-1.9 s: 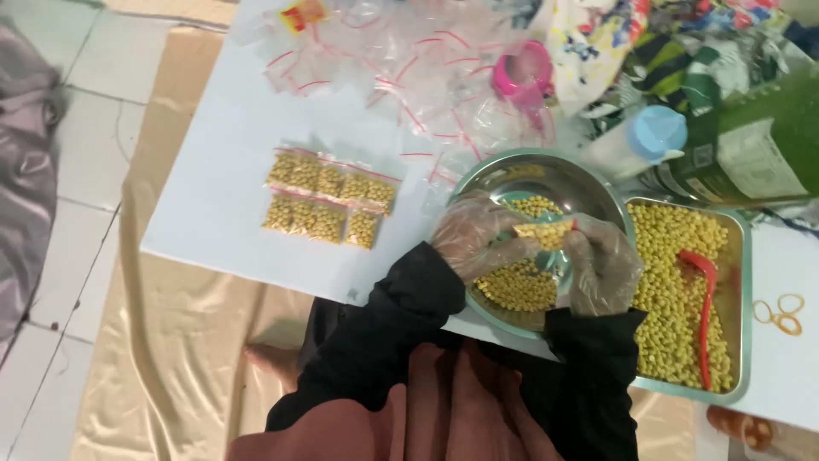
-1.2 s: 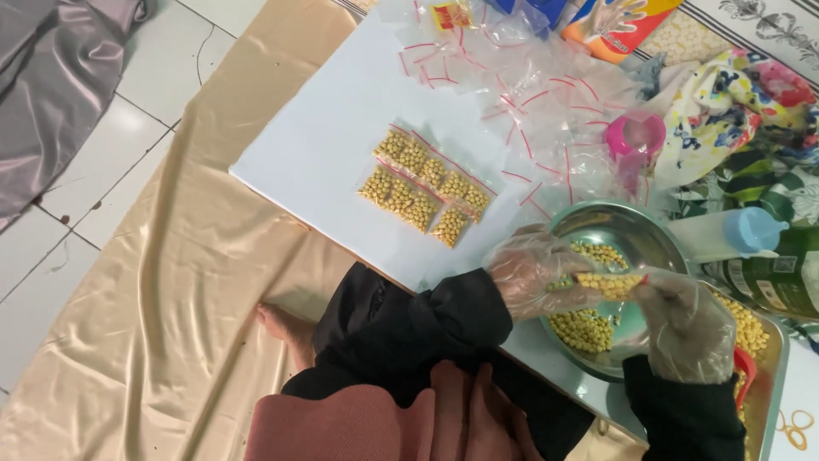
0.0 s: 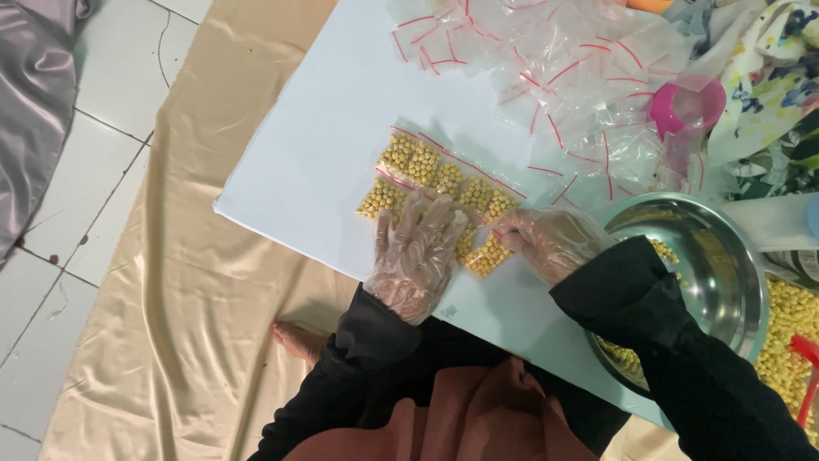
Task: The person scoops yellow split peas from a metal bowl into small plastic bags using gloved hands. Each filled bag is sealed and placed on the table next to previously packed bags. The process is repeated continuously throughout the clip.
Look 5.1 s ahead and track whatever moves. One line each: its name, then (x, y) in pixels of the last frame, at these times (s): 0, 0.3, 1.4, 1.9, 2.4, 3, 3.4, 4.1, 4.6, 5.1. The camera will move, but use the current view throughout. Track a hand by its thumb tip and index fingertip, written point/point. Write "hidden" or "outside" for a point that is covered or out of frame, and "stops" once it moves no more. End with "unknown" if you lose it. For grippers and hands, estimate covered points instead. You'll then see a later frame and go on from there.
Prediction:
small clear zip bag with red seal: hidden hidden hidden hidden hidden (709, 157) (806, 277) (803, 399) (798, 401) (761, 385)
left hand: (448, 255)/(467, 217) (481, 304)/(492, 256) (633, 361)/(651, 289) (656, 226)/(667, 209) (660, 207)/(670, 196) (648, 215)/(674, 193) (744, 284)/(743, 279) (800, 415)/(785, 403) (753, 382)/(757, 371) (724, 370)/(716, 362)
right hand: (510, 240)/(507, 234) (494, 232)/(496, 227) (720, 241)/(734, 207) (708, 248)/(720, 219) (705, 154)/(717, 128) (724, 146)/(728, 136) outside outside outside outside/(809, 412)

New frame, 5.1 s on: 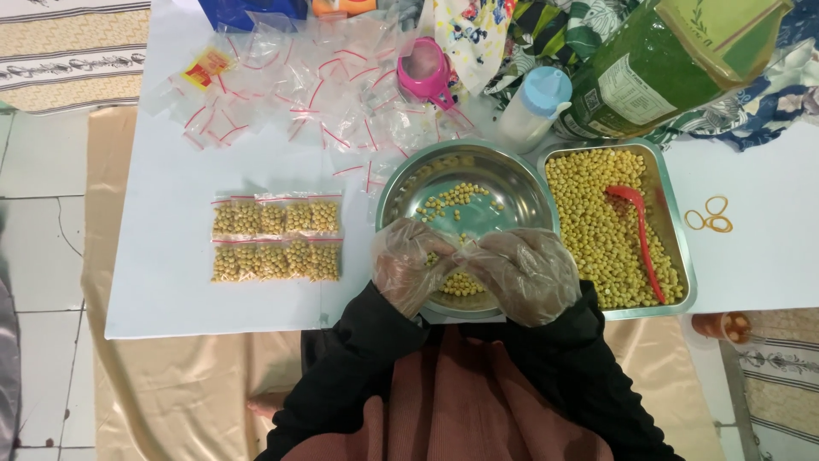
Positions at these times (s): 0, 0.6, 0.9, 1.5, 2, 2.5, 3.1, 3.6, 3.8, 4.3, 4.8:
small clear zip bag with red seal: (462, 251) (462, 252) (461, 252) (454, 249) (453, 248) (447, 248) (426, 243) (417, 232) (419, 233) (434, 233) (437, 235)
left hand: (467, 252)/(455, 249) (461, 254)/(457, 256) (474, 268)/(464, 231) (458, 264)/(460, 234) (460, 258)/(455, 216) (471, 269)/(455, 235) (457, 255)/(441, 211) (443, 243)/(423, 201) (443, 236)/(426, 197) (448, 238)/(439, 193) (448, 245)/(447, 204)
right hand: (464, 259)/(471, 255) (462, 269)/(475, 258) (465, 272)/(470, 262) (472, 281)/(477, 271) (470, 270)/(479, 262) (468, 261)/(461, 249) (486, 259)/(474, 248) (409, 230)/(414, 219) (413, 266)/(404, 239) (467, 271)/(463, 227) (457, 224)/(450, 228)

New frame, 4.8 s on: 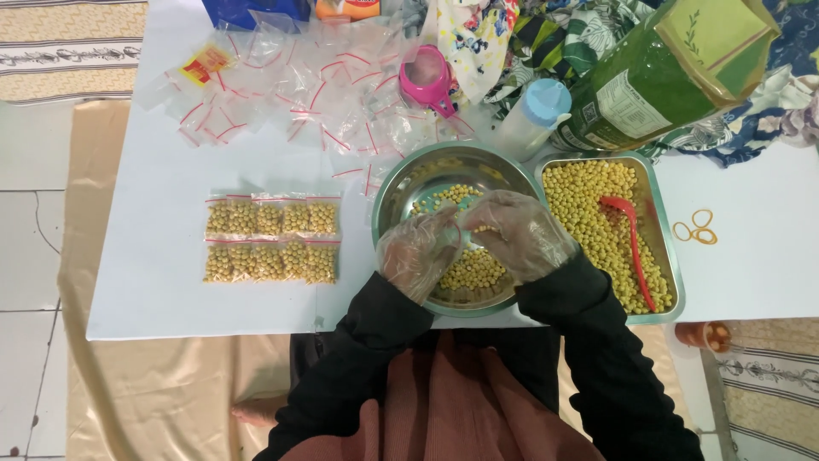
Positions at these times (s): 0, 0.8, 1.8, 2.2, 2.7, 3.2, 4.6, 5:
left hand: (457, 248)/(458, 208) (455, 251)/(455, 203) (457, 247)/(459, 204) (458, 244)/(457, 207) (457, 248)/(453, 207) (455, 235)/(443, 199) (455, 249)/(457, 206) (456, 244)/(450, 194)
right hand: (468, 228)/(462, 232) (474, 261)/(482, 251) (478, 263)/(477, 252) (468, 238)/(455, 231) (450, 245)/(451, 237) (463, 214)/(461, 201) (484, 227)/(470, 215) (464, 270)/(471, 259)

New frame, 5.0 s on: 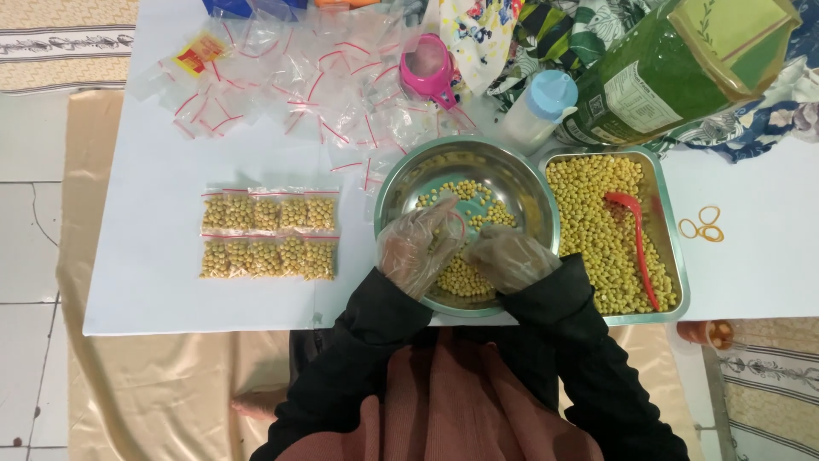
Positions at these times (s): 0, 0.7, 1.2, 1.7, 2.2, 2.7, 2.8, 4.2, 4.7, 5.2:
left hand: (458, 240)/(453, 188) (461, 240)/(463, 196) (464, 227)/(461, 190) (458, 231)/(456, 195) (464, 241)/(465, 198) (469, 240)/(468, 204) (471, 237)/(471, 204) (470, 243)/(465, 197) (465, 241)/(464, 207) (473, 237)/(464, 205)
right hand: (465, 265)/(472, 254) (478, 231)/(474, 224) (468, 201)/(472, 177) (465, 253)/(482, 251) (490, 241)/(490, 233) (465, 226)/(454, 218) (465, 224)/(457, 216) (493, 219)/(496, 204) (491, 236)/(488, 234) (480, 230)/(465, 218)

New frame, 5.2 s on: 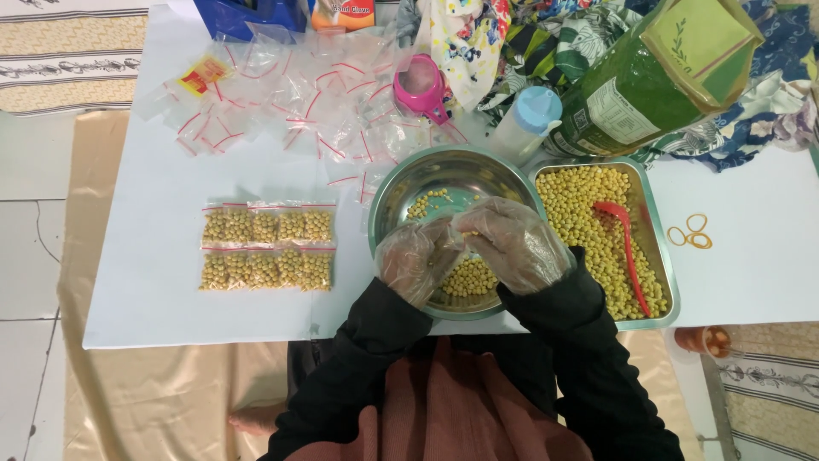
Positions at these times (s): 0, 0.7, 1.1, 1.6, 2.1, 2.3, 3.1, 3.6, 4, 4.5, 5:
right hand: (465, 238)/(451, 227) (446, 268)/(445, 249) (478, 239)/(470, 233) (460, 229)/(453, 221) (479, 229)/(479, 219) (473, 269)/(467, 268) (467, 232)/(452, 222) (455, 251)/(458, 238) (465, 247)/(467, 248) (450, 296)/(447, 277) (475, 238)/(461, 231)

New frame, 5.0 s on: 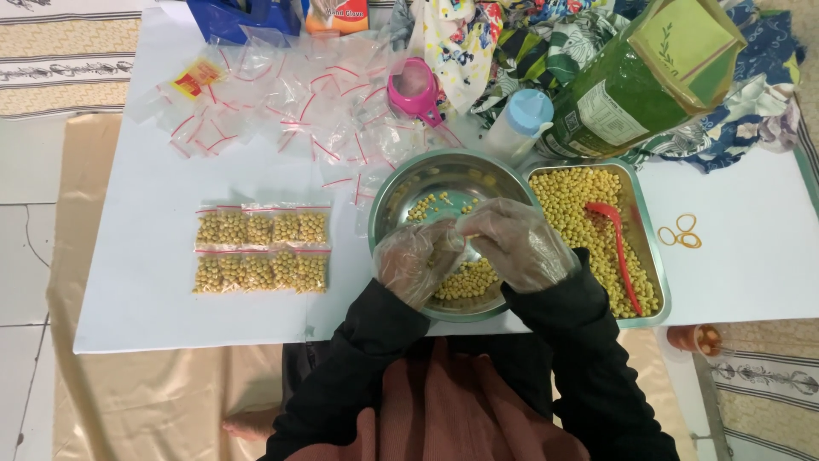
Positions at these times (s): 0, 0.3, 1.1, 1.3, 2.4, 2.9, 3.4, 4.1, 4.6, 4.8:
left hand: (465, 249)/(453, 224) (462, 251)/(451, 225) (462, 246)/(449, 222) (463, 247)/(452, 226) (464, 249)/(444, 215) (459, 246)/(452, 220) (454, 247)/(449, 214) (470, 255)/(448, 202) (470, 266)/(447, 223) (465, 259)/(445, 224)
right hand: (470, 240)/(456, 233) (467, 231)/(447, 224) (473, 244)/(472, 243) (464, 237)/(461, 231) (461, 271)/(445, 265) (456, 236)/(451, 230) (447, 249)/(458, 238) (463, 240)/(469, 237) (472, 298)/(471, 273) (472, 279)/(468, 275)

